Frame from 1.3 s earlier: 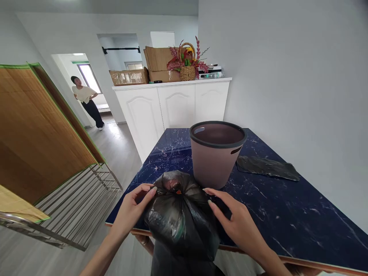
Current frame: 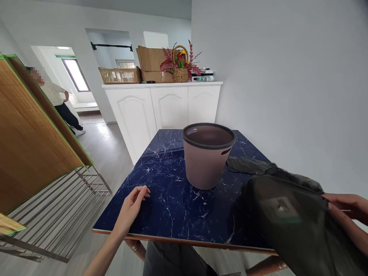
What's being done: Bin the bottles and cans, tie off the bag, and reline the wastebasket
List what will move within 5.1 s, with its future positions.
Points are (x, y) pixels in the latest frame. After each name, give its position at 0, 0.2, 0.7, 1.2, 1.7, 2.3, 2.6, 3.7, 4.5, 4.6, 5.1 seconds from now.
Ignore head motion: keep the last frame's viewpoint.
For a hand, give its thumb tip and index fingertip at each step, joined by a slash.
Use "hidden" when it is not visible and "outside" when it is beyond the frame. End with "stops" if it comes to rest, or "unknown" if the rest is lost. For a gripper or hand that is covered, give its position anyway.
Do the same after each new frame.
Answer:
filled black trash bag: (279, 206) (295, 204) (285, 193) (299, 197) stops

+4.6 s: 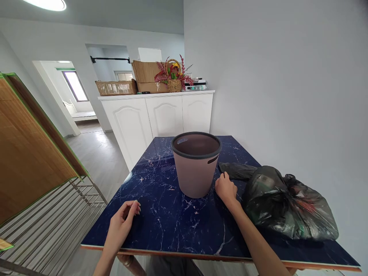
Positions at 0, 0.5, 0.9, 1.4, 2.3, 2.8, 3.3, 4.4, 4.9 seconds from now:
empty black bin liner: (237, 171) (234, 175) (227, 193) (214, 205) (218, 237) (228, 240) (208, 211) (198, 220) (191, 214)
left hand: (139, 203)/(140, 208) (139, 202)/(140, 207) (141, 202)/(140, 207) (141, 201)/(141, 207) (176, 215)/(178, 215) (202, 239)/(200, 241) (212, 261)/(199, 254) (161, 207)/(153, 225) (122, 201)/(109, 205)
right hand: (219, 180)/(221, 176) (220, 195)/(219, 188) (214, 225)/(208, 216) (223, 204)/(211, 192) (240, 233)/(242, 251) unknown

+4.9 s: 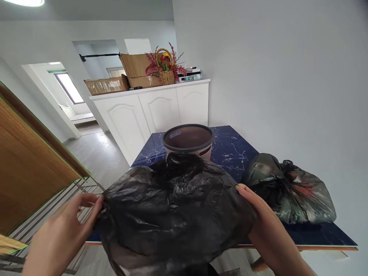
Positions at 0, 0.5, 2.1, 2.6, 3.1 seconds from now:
empty black bin liner: (175, 211) (188, 198) (162, 198) (148, 149) (186, 170)
left hand: (111, 202)/(101, 206) (170, 235)/(175, 222) unknown

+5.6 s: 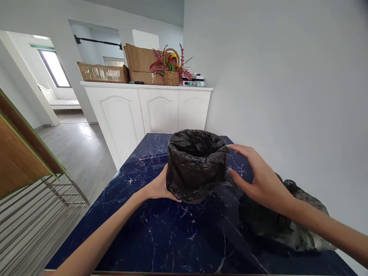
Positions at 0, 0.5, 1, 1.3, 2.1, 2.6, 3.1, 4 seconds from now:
empty black bin liner: (197, 163) (203, 152) (239, 144) (246, 144) stops
mauve wastebasket: (197, 171) (201, 164) (237, 155) (242, 154) stops
left hand: (180, 201)/(171, 155) (166, 192)/(160, 164) (166, 188)/(162, 168) (166, 187)/(163, 169) (164, 171)/(160, 162) stops
right hand: (229, 169)/(225, 149) (212, 155)/(214, 151) (241, 141)/(244, 135) (221, 173)/(217, 166) (193, 177)/(191, 176) stops

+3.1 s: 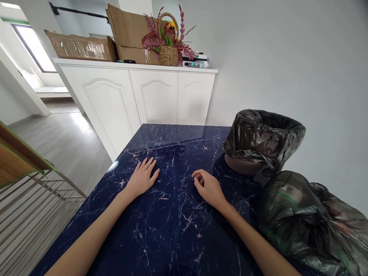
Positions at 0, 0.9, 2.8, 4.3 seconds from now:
filled black trash bag: (311, 225) (311, 225) (262, 215) (186, 178)
left hand: (159, 171)/(156, 161) (159, 172)/(157, 161) (158, 172)/(157, 163) (171, 183)/(178, 178)
right hand: (196, 178)/(193, 177) (196, 179)/(193, 178) (299, 234)/(292, 211) (193, 183)/(189, 171)

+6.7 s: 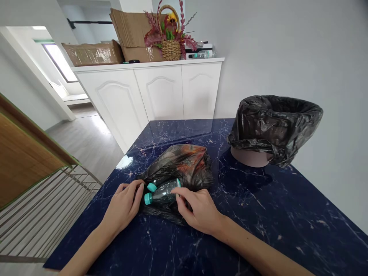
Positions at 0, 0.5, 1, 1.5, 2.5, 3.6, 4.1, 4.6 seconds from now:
filled black trash bag: (179, 173) (179, 171) (177, 169) (177, 171) (175, 174) (175, 169) (174, 178) (173, 177)
clear bottle with teal cap: (159, 182) (159, 182) (157, 179) (149, 176) (112, 157) (108, 156) stops
clear bottle with teal cap: (166, 192) (164, 193) (165, 192) (166, 191) (166, 192) (159, 185) (126, 183) (84, 180)
left hand: (144, 189)/(146, 186) (145, 169)/(145, 166) (159, 181)/(153, 172) (145, 169)/(142, 167) (105, 138)/(105, 137) (135, 192)/(138, 183) unknown
right hand: (178, 198)/(171, 196) (179, 195)/(170, 187) (178, 196)/(168, 185) (178, 196)/(169, 185) (178, 196)/(169, 186) (179, 195)/(173, 176) stops

